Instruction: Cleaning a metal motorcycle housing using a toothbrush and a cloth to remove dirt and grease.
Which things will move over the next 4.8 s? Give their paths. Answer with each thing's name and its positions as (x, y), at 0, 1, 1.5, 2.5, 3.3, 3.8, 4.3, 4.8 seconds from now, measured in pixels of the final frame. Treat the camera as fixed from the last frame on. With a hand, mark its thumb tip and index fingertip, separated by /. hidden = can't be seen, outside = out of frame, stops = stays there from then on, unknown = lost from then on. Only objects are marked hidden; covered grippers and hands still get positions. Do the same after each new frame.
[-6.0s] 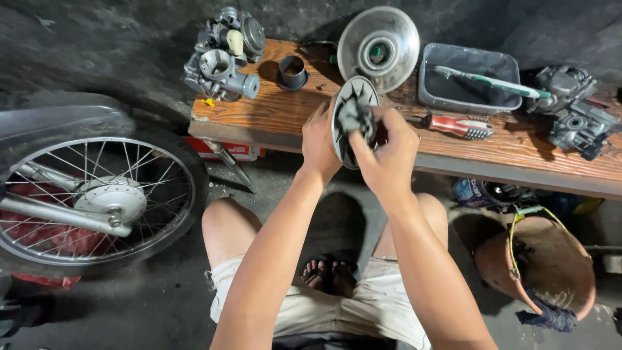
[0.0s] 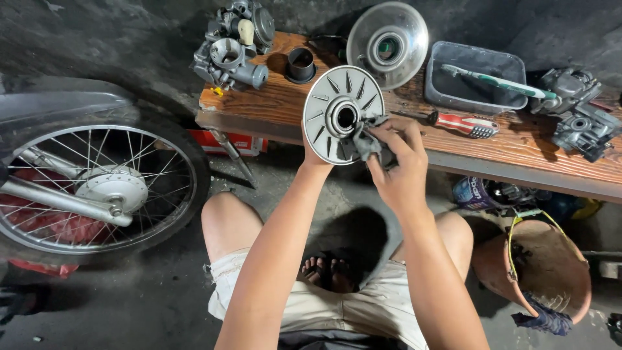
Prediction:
finned metal pulley half with shaft: (343, 116) (349, 112) (354, 113) (346, 116) (343, 133) (349, 112) (347, 123) (372, 150)
gray cleaning cloth: (369, 141) (340, 133) (341, 122) (395, 113) (341, 99) (351, 157) (399, 163) (418, 116)
left hand: (347, 107)/(340, 89) (342, 110)/(337, 93) (348, 113)/(346, 99) (355, 114)/(352, 98) (362, 114)/(357, 93) (366, 111)/(361, 86) (373, 126)/(369, 97) (375, 153)/(372, 118)
right hand: (377, 143)/(370, 132) (341, 131)/(345, 160) (341, 137)/(341, 147) (402, 117)/(398, 115) (341, 103)/(326, 89) (354, 171)/(344, 166) (414, 148)/(414, 144) (430, 129)/(429, 101)

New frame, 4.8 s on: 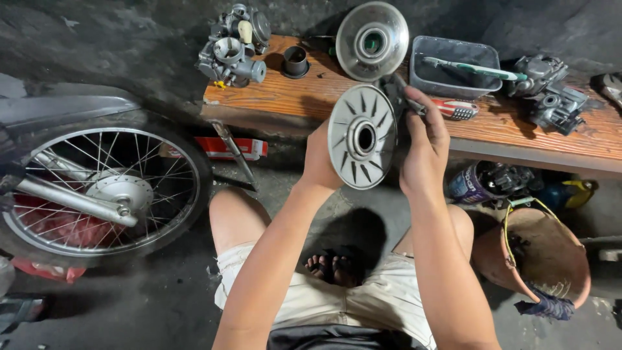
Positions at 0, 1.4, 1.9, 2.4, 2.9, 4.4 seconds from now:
finned metal pulley half with shaft: (362, 137) (401, 144) (401, 144) (386, 143) (386, 145) (422, 148)
gray cleaning cloth: (399, 102) (345, 95) (376, 130) (431, 143) hidden (400, 125)
left hand: (364, 139)/(360, 108) (337, 103)/(341, 100) (394, 161)/(380, 128) (442, 179)/(441, 147) (425, 128)/(429, 130) (384, 139)/(388, 119)
right hand: (411, 113)/(408, 88) (457, 132)/(398, 91) (452, 134)/(400, 116) (456, 137)/(406, 119) (463, 133)/(409, 114) (479, 134)/(431, 99)

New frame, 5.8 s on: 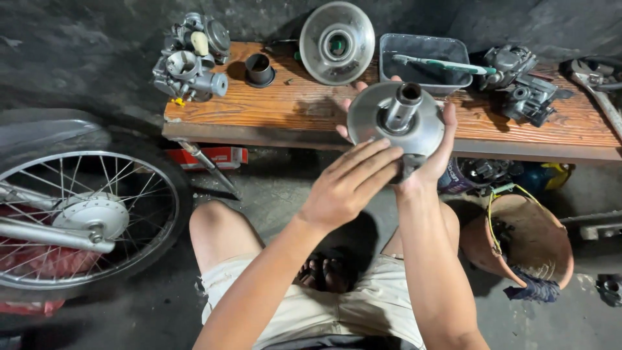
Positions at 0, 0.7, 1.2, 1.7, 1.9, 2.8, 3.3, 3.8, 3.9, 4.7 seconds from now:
finned metal pulley half with shaft: (396, 124) (367, 147) (370, 145) (360, 144) (363, 140) (360, 150) (366, 140) (369, 133) (371, 130) (378, 136)
gray cleaning cloth: (408, 165) (351, 106) (336, 144) (363, 154) (355, 135) (349, 151) (341, 147) (333, 151) (307, 139) (348, 121)
left hand: (388, 169)/(403, 157) (343, 110)/(351, 96) (347, 160)/(345, 156) (379, 178)/(373, 161) (365, 158)/(365, 145) (338, 168)/(336, 156) (336, 163)/(341, 132) (333, 152)/(335, 145) (315, 140)/(316, 136) (362, 150)/(353, 134)
right hand: (457, 104)/(392, 80) (416, 118)/(374, 107) (420, 115)/(369, 100) (413, 116)/(371, 106) (407, 107)/(365, 105) (363, 155)/(364, 101) (385, 137)/(376, 88) (416, 111)/(379, 85) (423, 110)/(382, 85) (422, 120)/(390, 87)

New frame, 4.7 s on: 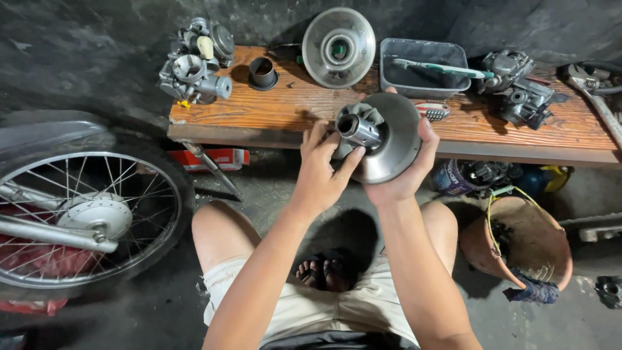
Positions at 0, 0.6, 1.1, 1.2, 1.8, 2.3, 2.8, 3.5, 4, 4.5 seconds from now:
finned metal pulley half with shaft: (380, 137) (379, 139) (367, 143) (363, 142) (350, 149) (347, 138) (360, 143) (331, 148) (327, 145) (318, 138)
gray cleaning cloth: (352, 122) (355, 165) (354, 146) (352, 135) (325, 130) (306, 154) (324, 137) (277, 151) (279, 155) (269, 141)
left hand: (364, 151)/(356, 135) (368, 169)/(351, 182) (353, 155)/(351, 159) (351, 154)/(348, 151) (329, 123)/(327, 143) (305, 139)/(321, 165) (328, 157)/(324, 150) (281, 149)/(275, 147) (295, 154)/(289, 164) (283, 149)/(269, 132)
right hand: (423, 122)/(393, 90) (425, 120)/(389, 98) (386, 134)/(380, 93) (378, 138)/(375, 94) (371, 149)/(358, 94) (393, 119)/(370, 90) (391, 137)/(383, 91) (371, 135)/(352, 100) (353, 136)/(343, 97) (358, 118)/(335, 95)

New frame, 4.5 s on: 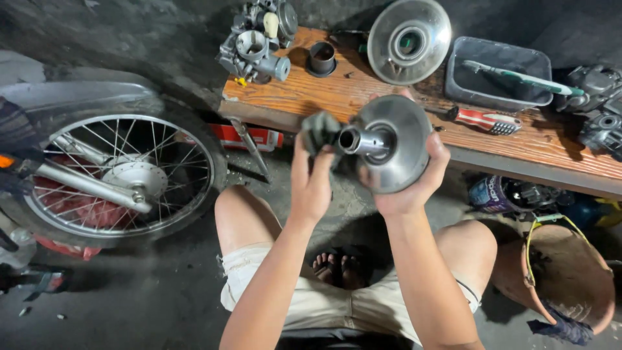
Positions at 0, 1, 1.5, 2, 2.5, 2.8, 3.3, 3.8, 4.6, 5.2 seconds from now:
finned metal pulley half with shaft: (389, 143) (323, 125) (316, 109) (334, 106) (342, 97) (334, 90) stops
gray cleaning cloth: (320, 134) (298, 136) (297, 118) (324, 155) (326, 151) (325, 131) (383, 127) (357, 113) (301, 22) (309, 33)
left hand: (334, 145)/(320, 125) (336, 122)/(317, 105) (329, 105)/(305, 91) (347, 100)/(327, 96) (352, 88)/(330, 76) (320, 92)/(327, 85) (377, 130)/(385, 110) (374, 116)/(366, 89) (325, 53)/(322, 40) (413, 52)/(396, 5)
right hand: (435, 126)/(409, 96) (365, 110)/(360, 100) (360, 80)/(355, 76) (376, 88)/(373, 82) (380, 91)/(375, 85) (388, 87)/(384, 82) (392, 124)/(387, 110) (371, 125)/(364, 114) (376, 97)/(371, 88) (393, 100)/(381, 105)

